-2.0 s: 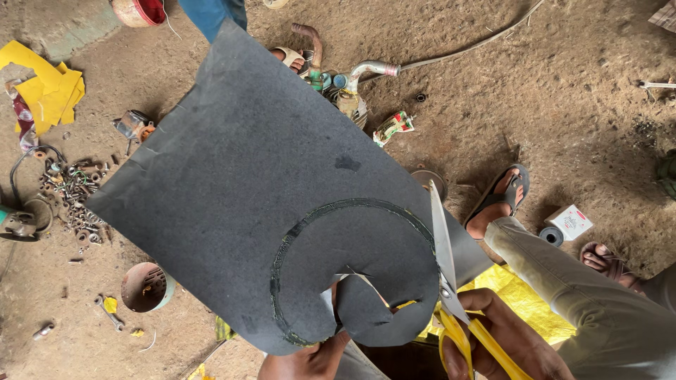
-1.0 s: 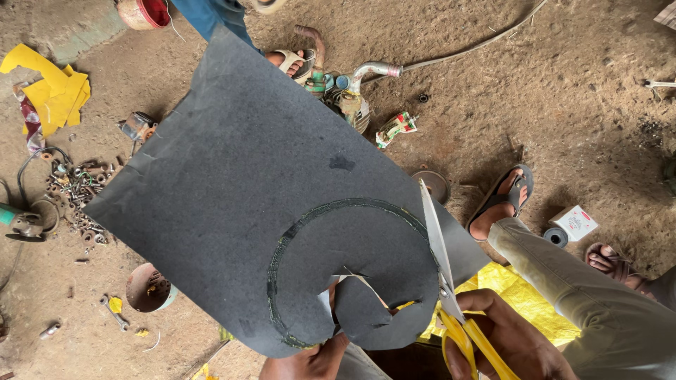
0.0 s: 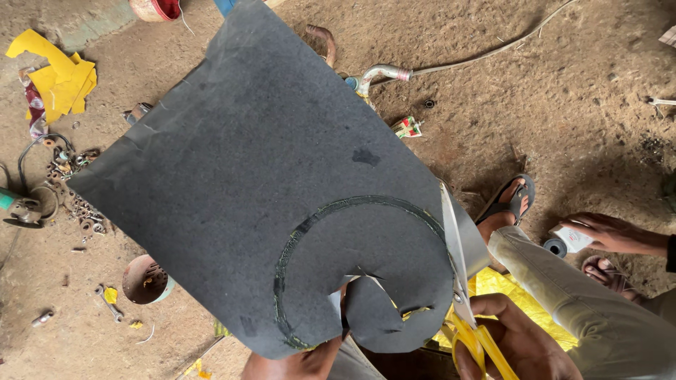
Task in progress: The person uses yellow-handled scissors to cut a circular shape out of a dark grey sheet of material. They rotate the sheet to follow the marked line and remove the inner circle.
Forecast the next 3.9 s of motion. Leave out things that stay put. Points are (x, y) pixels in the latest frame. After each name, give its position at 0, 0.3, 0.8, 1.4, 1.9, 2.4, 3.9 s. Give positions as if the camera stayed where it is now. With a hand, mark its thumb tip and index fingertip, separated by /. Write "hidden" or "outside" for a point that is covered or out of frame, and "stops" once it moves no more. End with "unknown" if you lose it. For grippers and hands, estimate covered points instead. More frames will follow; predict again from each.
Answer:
yellow-handled scissors: (463, 306) (471, 311) (458, 307) (453, 316) (449, 319) (453, 317) (470, 282)
dark grey sheet with marked circle: (275, 185) (298, 194) (272, 199) (301, 204) (298, 208) (295, 205) (408, 173)
left hand: (315, 319)/(300, 307) (312, 316)/(296, 303) (307, 309)/(288, 295) (306, 312)/(284, 295) (309, 302)/(284, 285) (305, 300)/(277, 283) (411, 333)/(390, 262)
right hand: (459, 347)/(466, 316) (528, 351)/(467, 314) (551, 366)/(458, 316) outside/(451, 323) (497, 341)/(448, 327) (546, 363)/(454, 324) (492, 270)/(449, 216)

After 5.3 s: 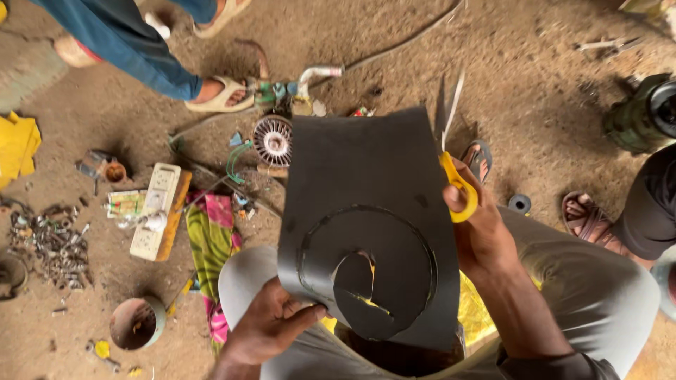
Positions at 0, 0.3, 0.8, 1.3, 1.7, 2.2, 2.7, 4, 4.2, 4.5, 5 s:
yellow-handled scissors: (447, 158) (438, 177) (435, 156) (439, 156) (491, 140) (487, 160) (542, 283) (461, 296) (464, 291) (464, 288) (471, 284)
dark grey sheet with marked circle: (368, 222) (366, 226) (360, 216) (352, 199) (367, 170) (397, 220) (350, 194) (356, 197) (351, 198) (349, 196) (349, 190)
left hand: (323, 313)/(329, 287) (315, 318)/(323, 288) (355, 337)/(344, 292) (397, 313)/(386, 287) (401, 323)/(383, 282) (339, 251)/(340, 203) (314, 208)/(312, 188) (322, 215)/(322, 193) (319, 216)/(321, 193) (315, 213)/(320, 190) (314, 208)/(320, 189)
right hand: (447, 191)/(441, 163) (428, 206)/(431, 166) (422, 185)/(437, 148) (426, 190)/(444, 150) (476, 206)/(491, 134) (475, 218)/(488, 156) (546, 329)/(520, 269) (503, 361)/(463, 294) (501, 360)/(468, 293) (502, 358)/(468, 289) (500, 354)/(473, 289)

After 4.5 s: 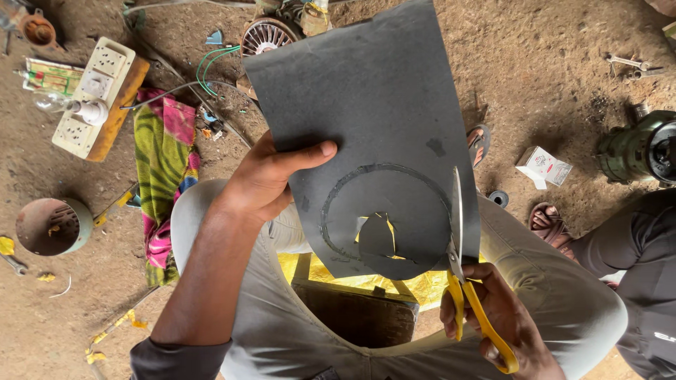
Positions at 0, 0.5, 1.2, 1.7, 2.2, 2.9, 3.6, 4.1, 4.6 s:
yellow-handled scissors: (457, 270) (463, 268) (467, 264) (466, 259) (466, 257) (465, 256) (459, 259) (460, 254) (461, 252)
dark grey sheet with marked circle: (372, 142) (374, 136) (371, 132) (371, 128) (368, 127) (371, 127) (379, 140) (377, 136) (376, 136)
left hand: (330, 151)/(335, 126) (330, 145)/(335, 124) (333, 144)/(330, 114) (332, 138)/(326, 119) (329, 139)/(323, 120) (332, 140)/(332, 113) (339, 151)/(332, 123) (331, 150)/(311, 118) (332, 147)/(316, 110)
right hand: (487, 346)/(456, 271) (478, 340)/(460, 272) (472, 332)/(466, 268) (471, 327)/(465, 263) (465, 321)/(464, 261) (471, 326)/(465, 261) (478, 334)/(462, 255) (480, 331)/(462, 254) (473, 325)/(461, 252)

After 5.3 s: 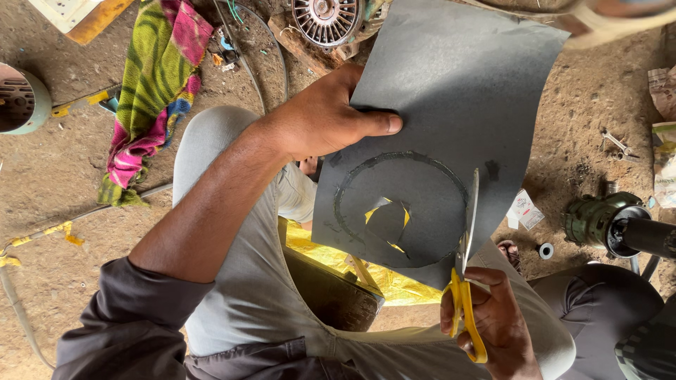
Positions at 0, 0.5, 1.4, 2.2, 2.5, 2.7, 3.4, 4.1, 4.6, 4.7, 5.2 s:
yellow-handled scissors: (461, 269) (460, 264) (452, 265) (452, 259) stops
dark grey sheet with marked circle: (437, 133) (435, 128) (432, 148) (431, 148) (430, 147) (429, 147) (429, 146) (430, 145) (438, 151) stops
left hand: (398, 127)/(379, 84) (394, 120)/(385, 83) (399, 136)/(396, 128) (400, 134)/(398, 104) (399, 133)/(397, 99) (399, 133)/(395, 99) (400, 133)/(395, 99) (399, 134)/(400, 102) (403, 133)/(408, 105) (403, 132)/(410, 104) (411, 132)/(418, 87)
right hand: (458, 339)/(459, 271) (449, 332)/(459, 269) (471, 338)/(451, 268) (459, 325)/(446, 262) (456, 325)/(449, 263) (453, 333)/(446, 263) (452, 325)/(448, 266) (450, 328)/(450, 263) (457, 326)/(455, 264) (457, 327)/(455, 264) (458, 331)/(452, 268)

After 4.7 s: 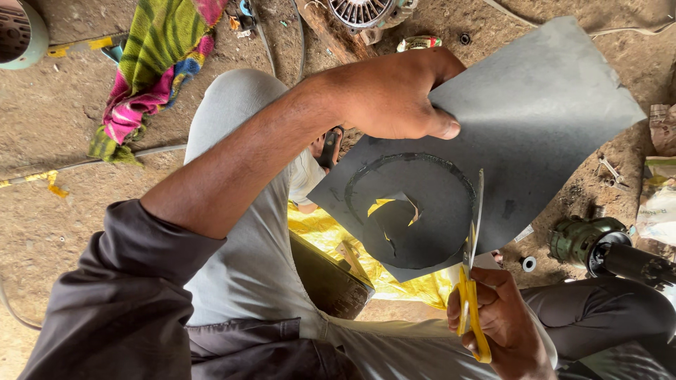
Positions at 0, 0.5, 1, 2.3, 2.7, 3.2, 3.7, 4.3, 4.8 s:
dark grey sheet with marked circle: (483, 155) (486, 157) (490, 156) (489, 178) (489, 172) (486, 173) (486, 172) (483, 176) (484, 193)
left hand: (452, 132)/(460, 103) (459, 132)/(471, 88) (463, 135)/(483, 86) (472, 162)/(471, 107) (469, 162)/(476, 115) (469, 163)/(470, 105) (468, 166)/(477, 134) (468, 167)/(482, 135) (485, 188)/(502, 142)
right hand: (460, 337)/(466, 274) (459, 341)/(463, 277) (463, 340)/(464, 279) (489, 355)/(472, 285) (472, 345)/(469, 283) (467, 343)/(468, 287) (469, 344)/(470, 286) (468, 341)/(473, 285) (481, 353)/(475, 285)

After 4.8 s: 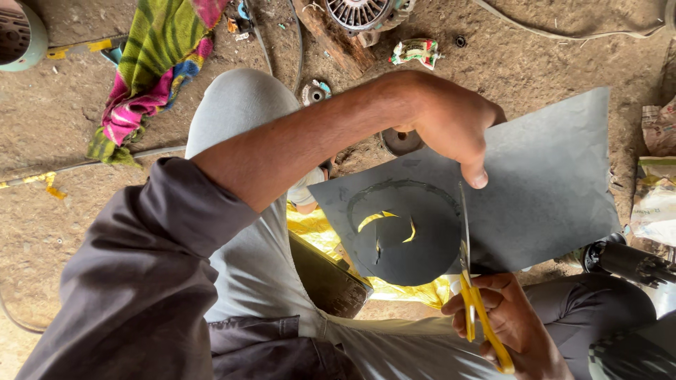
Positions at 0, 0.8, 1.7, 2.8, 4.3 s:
yellow-handled scissors: (467, 274) (470, 272) (468, 271) (474, 269) (510, 253)
dark grey sheet with marked circle: (477, 192) (471, 195) (471, 195) (486, 193) (625, 206)
left hand: (478, 187)/(494, 143) (479, 191)/(494, 148) (480, 191)/(492, 146) (507, 194)/(523, 158) (495, 263)/(483, 213)
right hand: (474, 349)/(468, 283) (483, 336)/(477, 272) (479, 337)/(478, 273) (479, 332)/(478, 271) (475, 319)/(489, 253)

